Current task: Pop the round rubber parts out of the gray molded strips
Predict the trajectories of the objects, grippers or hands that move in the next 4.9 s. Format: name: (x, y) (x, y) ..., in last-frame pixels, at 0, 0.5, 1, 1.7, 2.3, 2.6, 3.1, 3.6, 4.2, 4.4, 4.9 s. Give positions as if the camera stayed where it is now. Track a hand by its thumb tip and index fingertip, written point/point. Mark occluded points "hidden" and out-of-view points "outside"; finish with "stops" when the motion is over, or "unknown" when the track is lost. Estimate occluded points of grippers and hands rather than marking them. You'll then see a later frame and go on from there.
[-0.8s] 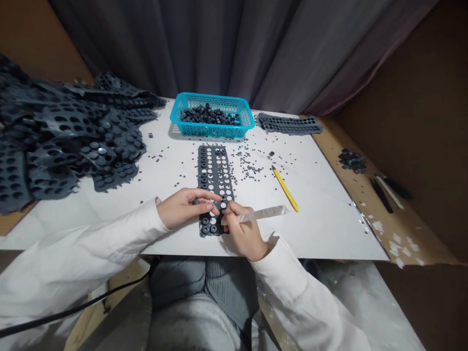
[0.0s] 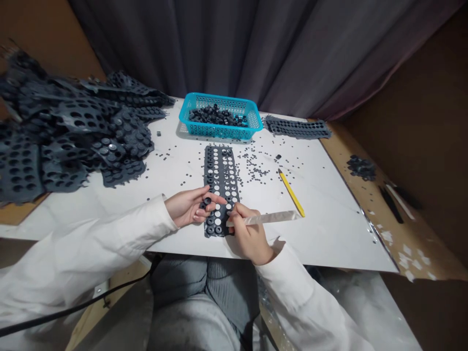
white craft knife: (263, 218) (265, 218) (265, 217) (263, 217) (261, 217) (265, 216) (266, 217) (260, 217) (265, 178) (242, 140) (235, 136)
first handful of round rubber parts: (205, 203) (205, 205) (213, 218) hidden hidden (213, 203) (211, 193) (206, 100) hidden hidden hidden
left hand: (210, 188)/(223, 202) (215, 200)/(218, 202) (219, 223)/(222, 226) (223, 229)/(221, 231) (217, 206)/(216, 205) (219, 200)/(222, 199) (216, 186)/(223, 190) (212, 91)/(214, 91) (206, 152)/(209, 150) (209, 150)/(214, 147) (209, 151)/(216, 150)
right hand: (233, 210)/(237, 226) (234, 211)/(236, 226) (234, 217)/(236, 231) (233, 218)/(239, 233) (234, 218)/(236, 232) (235, 217)/(236, 231) (236, 215)/(237, 229) (235, 216)/(237, 228) (242, 176)/(242, 179) (230, 138)/(231, 144) (221, 135)/(222, 146)

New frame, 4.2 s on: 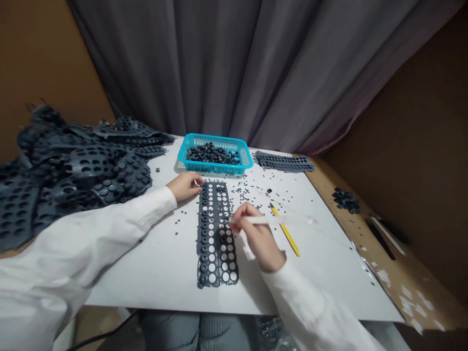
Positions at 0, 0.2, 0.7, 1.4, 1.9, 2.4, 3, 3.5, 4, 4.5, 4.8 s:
white craft knife: (256, 220) (235, 178) (229, 174) stops
left hand: (201, 188)/(204, 186) (204, 186)/(209, 183) (204, 187)/(211, 185) (208, 185)/(209, 188) (206, 174)/(207, 174) (203, 177)/(204, 180) (205, 190)/(208, 191) (205, 174)/(205, 176) (193, 186)/(195, 184) (200, 170)/(202, 167) (199, 163)/(198, 154)
right hand: (234, 218)/(235, 220) (223, 177)/(224, 182) (216, 173)/(216, 182) (216, 174)/(217, 182) stops

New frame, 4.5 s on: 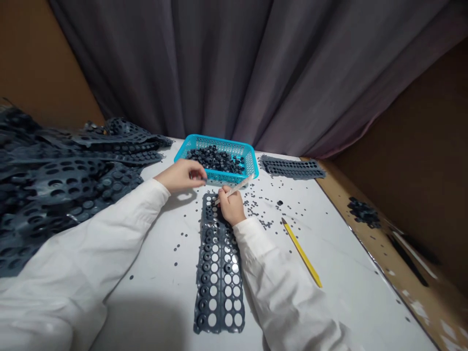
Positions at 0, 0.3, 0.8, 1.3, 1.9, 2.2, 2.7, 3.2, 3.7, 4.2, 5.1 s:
white craft knife: (235, 189) (235, 189) (238, 197) (237, 192) (235, 194) (235, 194) (236, 193) (248, 199) (230, 219) (247, 194) (237, 200)
second handful of round rubber parts: hidden hidden hidden hidden hidden hidden hidden (208, 185) (203, 186) (206, 205) (206, 206)
left hand: (203, 182)/(205, 177) (201, 173)/(199, 161) (209, 209)/(212, 204) (206, 210)/(213, 209) (206, 210)/(212, 211) (207, 210)/(211, 212) (211, 190)/(210, 188) (210, 181)/(214, 184) (206, 178)/(212, 183) (204, 210)/(214, 210) (209, 213)/(213, 212)
right hand: (221, 189)/(221, 200) (221, 189)/(223, 200) (222, 190)/(225, 202) (220, 192)/(222, 204) (220, 194)/(221, 205) (219, 195)/(224, 205) (221, 194)/(225, 205) (226, 188)/(223, 195) (214, 198)/(218, 199) (243, 184)/(230, 188) (224, 197)/(219, 210)

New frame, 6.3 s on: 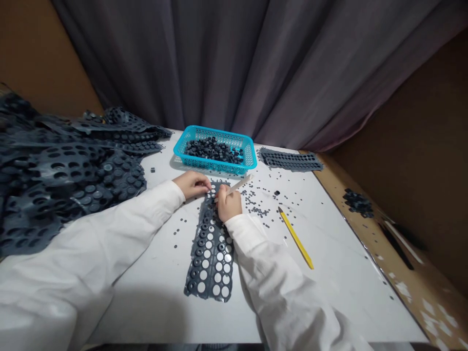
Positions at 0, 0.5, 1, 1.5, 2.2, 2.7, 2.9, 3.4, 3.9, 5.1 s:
white craft knife: (234, 188) (243, 187) (238, 196) (237, 199) (235, 199) (243, 204) (260, 218) (303, 196) (386, 200) (337, 201)
second handful of round rubber parts: hidden (196, 189) (205, 203) hidden hidden (204, 194) (210, 194) hidden hidden hidden
single round rubber part: hidden hidden hidden hidden hidden (217, 206) (226, 191) (282, 173) hidden hidden
left hand: (207, 188)/(208, 189) (205, 181)/(203, 186) (206, 209)/(209, 204) (208, 205)/(210, 206) (209, 189)/(206, 188) (207, 190)/(211, 192) (212, 191)/(213, 193) (222, 158)/(227, 164) (216, 142)/(207, 128) (191, 230)/(198, 225)
right hand: (222, 185)/(215, 197) (223, 187)/(223, 197) (218, 194)/(218, 205) (219, 196)/(220, 207) (219, 196)/(220, 206) (220, 193)/(218, 200) (238, 187)/(229, 189) (284, 172)/(295, 175) (373, 194)/(389, 196) (349, 191)/(348, 190)

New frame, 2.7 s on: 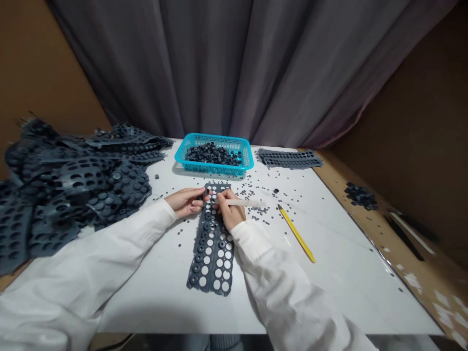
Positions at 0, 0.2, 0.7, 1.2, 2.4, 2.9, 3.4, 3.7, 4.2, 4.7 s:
gray molded rubber strip: (214, 232) (214, 232) (214, 232) (214, 232) (214, 232) (215, 233) (217, 231) (218, 230) (224, 221) (224, 218)
white craft knife: (241, 203) (256, 214) (299, 192) (387, 191) (338, 196) (306, 226) (241, 210) (233, 203) (243, 202) (250, 198)
single round rubber part: (217, 206) (223, 191) (276, 171) hidden hidden hidden hidden hidden hidden hidden
left hand: (207, 192)/(210, 194) (211, 192)/(212, 194) (220, 161)/(225, 166) (213, 147)/(205, 135) (194, 230)/(200, 225) (204, 262)/(204, 249) (212, 282)/(214, 282) (210, 285)/(213, 287) (212, 228)/(213, 225) (211, 205)/(220, 203)
right hand: (219, 194)/(218, 200) (234, 187)/(227, 189) (278, 170)/(289, 172) (373, 187)/(390, 188) (349, 185)/(349, 184) (274, 197)/(268, 203) (231, 200)/(235, 195) (230, 192)/(231, 187) (234, 185)/(243, 181) (233, 190)/(236, 202)

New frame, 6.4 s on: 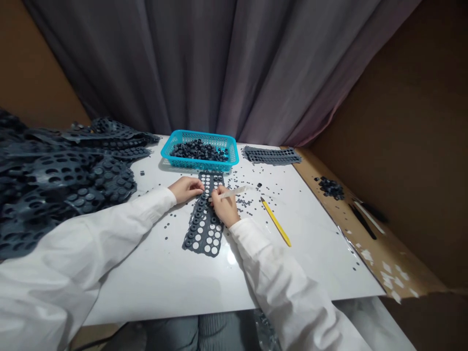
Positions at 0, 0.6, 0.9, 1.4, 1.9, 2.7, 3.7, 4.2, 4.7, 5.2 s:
white craft knife: (232, 193) (233, 194) (238, 198) (202, 276) (205, 277) (202, 283) (211, 244) (225, 238) (233, 204) (228, 202)
left hand: (204, 192)/(203, 192) (205, 194)/(203, 192) (204, 193)/(204, 192) (203, 192)/(205, 192) (204, 193)/(205, 193) (203, 192)/(205, 190) (202, 199)/(203, 201) (200, 199)/(204, 198) (195, 209)/(205, 209) (198, 210)/(204, 210)
right hand: (214, 191)/(218, 199) (213, 189)/(218, 200) (216, 187)/(214, 192) (195, 255)/(190, 249) (200, 252)/(200, 258) (203, 250)/(202, 254) (202, 215)/(201, 216) (208, 213)/(202, 203) (211, 205)/(208, 208) (209, 206)/(206, 210)

